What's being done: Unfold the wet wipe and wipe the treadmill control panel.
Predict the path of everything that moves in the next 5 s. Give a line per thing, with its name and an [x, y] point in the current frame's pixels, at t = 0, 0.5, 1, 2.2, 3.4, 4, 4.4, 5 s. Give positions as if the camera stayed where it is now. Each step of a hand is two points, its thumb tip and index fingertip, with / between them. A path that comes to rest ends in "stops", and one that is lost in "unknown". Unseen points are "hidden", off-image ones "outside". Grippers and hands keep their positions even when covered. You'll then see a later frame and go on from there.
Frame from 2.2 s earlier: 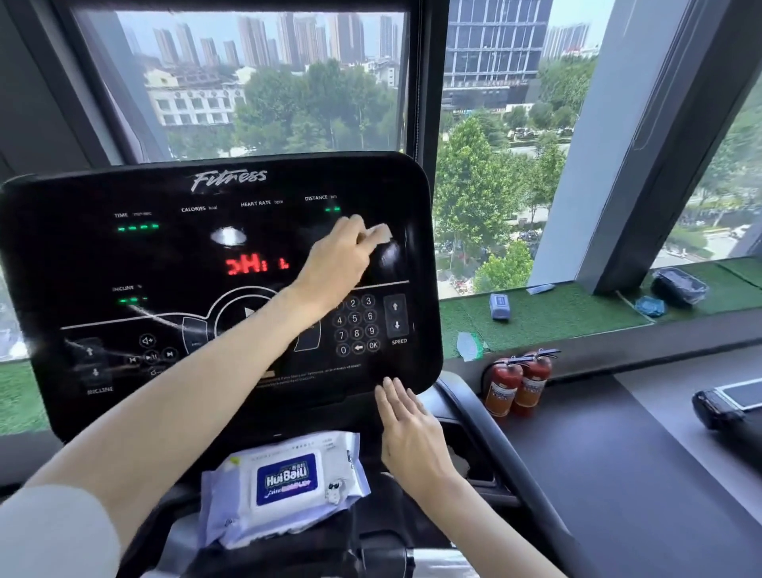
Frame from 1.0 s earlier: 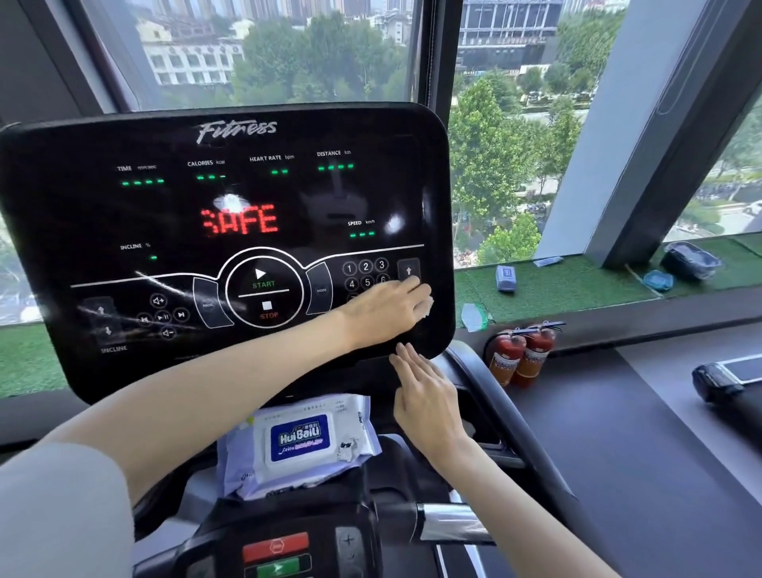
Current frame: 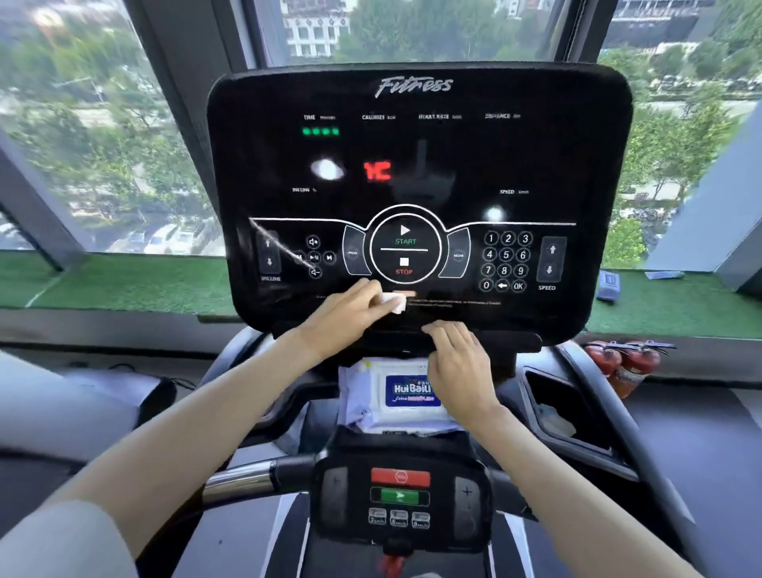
white wet wipe: [394, 303] [343, 275] [345, 241] [504, 259] [470, 200] [352, 175] [383, 276] [359, 271]
left hand: [382, 311]/[399, 300] [325, 288]/[337, 274] [332, 260]/[339, 236] [477, 275]/[506, 251] [445, 211]/[468, 195] [345, 198]/[350, 167] [379, 279]/[394, 264] [369, 288]/[364, 269]
right hand: [444, 350]/[428, 331] [431, 347]/[418, 336] [452, 342]/[435, 327] [506, 365]/[490, 330] [504, 368]/[490, 335] [494, 345]/[484, 330] [403, 277]/[396, 267] [361, 267]/[361, 268]

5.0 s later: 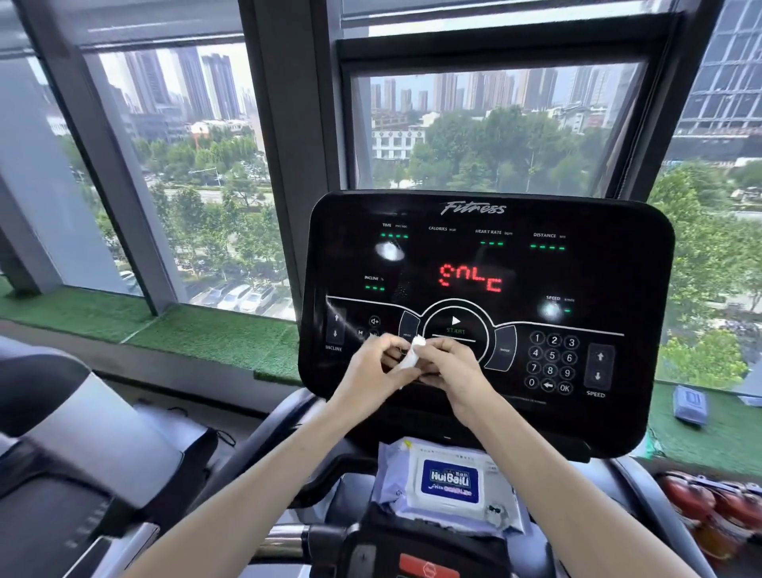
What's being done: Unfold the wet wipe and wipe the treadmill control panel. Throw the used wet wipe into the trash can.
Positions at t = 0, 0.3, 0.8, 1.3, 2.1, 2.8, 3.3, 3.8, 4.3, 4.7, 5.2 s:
white wet wipe: [412, 353] [380, 301] [417, 296] [403, 293] [463, 361] [354, 320] [386, 327] [489, 353] [492, 401] outside hidden
left hand: [419, 369]/[416, 352] [379, 304]/[382, 300] [395, 302]/[416, 297] [384, 301]/[397, 294] [437, 354]/[458, 357] [349, 331]/[354, 327] [378, 339]/[384, 334] [485, 363]/[489, 360] [489, 403]/[494, 394] outside unknown
right hand: [414, 349]/[414, 350] [425, 327]/[418, 327] [461, 345]/[454, 326] [465, 366]/[455, 339] [486, 384]/[476, 367] [486, 412]/[477, 407] [527, 414]/[522, 418] [557, 423]/[550, 426] [509, 424]/[520, 402] outside unknown

